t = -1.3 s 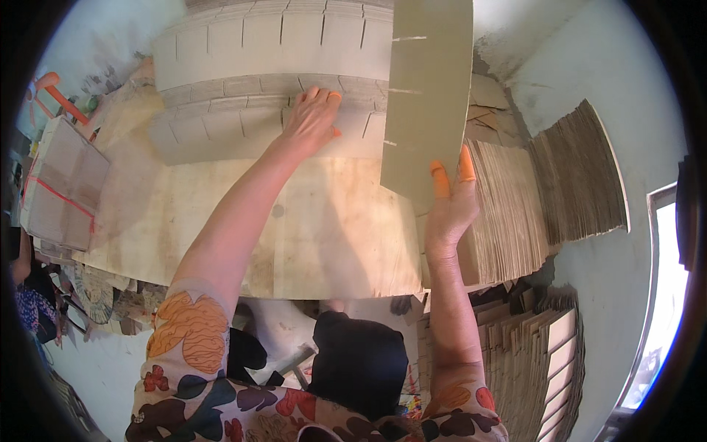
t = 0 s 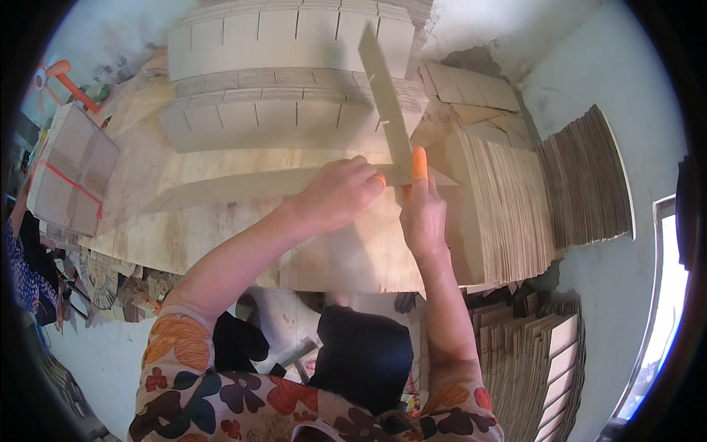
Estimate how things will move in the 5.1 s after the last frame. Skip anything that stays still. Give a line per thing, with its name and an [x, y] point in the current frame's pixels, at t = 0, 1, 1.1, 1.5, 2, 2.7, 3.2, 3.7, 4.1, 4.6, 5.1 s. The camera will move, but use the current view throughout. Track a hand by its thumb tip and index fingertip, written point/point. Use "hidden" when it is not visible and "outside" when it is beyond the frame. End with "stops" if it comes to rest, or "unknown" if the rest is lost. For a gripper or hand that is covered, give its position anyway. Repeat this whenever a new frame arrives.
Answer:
short slotted cardboard strip: [390, 110] [401, 112] [402, 113] [396, 116] [399, 121] [408, 137] [399, 139] [399, 159] [382, 194] [384, 224] [384, 224]
long slotted cardboard strip: [289, 183] [327, 205] [329, 206] [321, 220] [324, 223] [326, 229] [326, 230] [313, 244] [295, 265] [288, 262] [280, 259]
long slotted cardboard strip: [278, 124] [270, 137] [270, 138] [265, 148] [269, 158] [307, 190] [308, 187] [295, 194] [276, 223] [266, 229] [266, 229]
long slotted cardboard strip: hidden [271, 119] [271, 119] [271, 119] [271, 119] [271, 119] [274, 124] [275, 137] [249, 195] [255, 190] [255, 190]
short slotted cardboard strip: [461, 208] [461, 208] [461, 208] [461, 208] [461, 208] [461, 208] [461, 208] [461, 208] [461, 208] [446, 212] [460, 213]
left hand: [369, 194]/[370, 186] [348, 118]/[347, 117] [353, 122]/[353, 121] [340, 127]/[346, 126] [340, 137]/[347, 137] [348, 116]/[345, 91] [334, 109]/[342, 106] [347, 117]/[352, 115] [321, 166]/[326, 158] [278, 262]/[271, 229] [281, 264]/[272, 257]
right hand: [407, 187]/[422, 153] [412, 197]/[425, 161] [412, 201]/[426, 163] [408, 216]/[419, 176] [414, 218]/[422, 180] [418, 231]/[428, 194] [410, 231]/[420, 198] [409, 244]/[418, 205] [416, 266]/[408, 227] [469, 240]/[488, 229] [499, 222]/[501, 227]

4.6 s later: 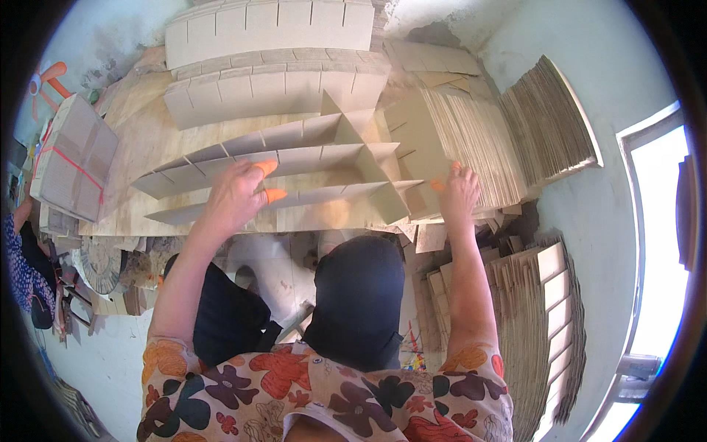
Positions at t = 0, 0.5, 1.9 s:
long slotted cardboard strip: [285, 199] [277, 203] [260, 217]
long slotted cardboard strip: [256, 141] [256, 141] [222, 155]
short slotted cardboard strip: [416, 149] [428, 148] [341, 146]
left hand: [277, 193]/[270, 165] [279, 202]/[271, 196] [278, 163]/[281, 155]
right hand: [443, 179]/[458, 167] [466, 157]/[470, 163] [388, 177]/[391, 145]

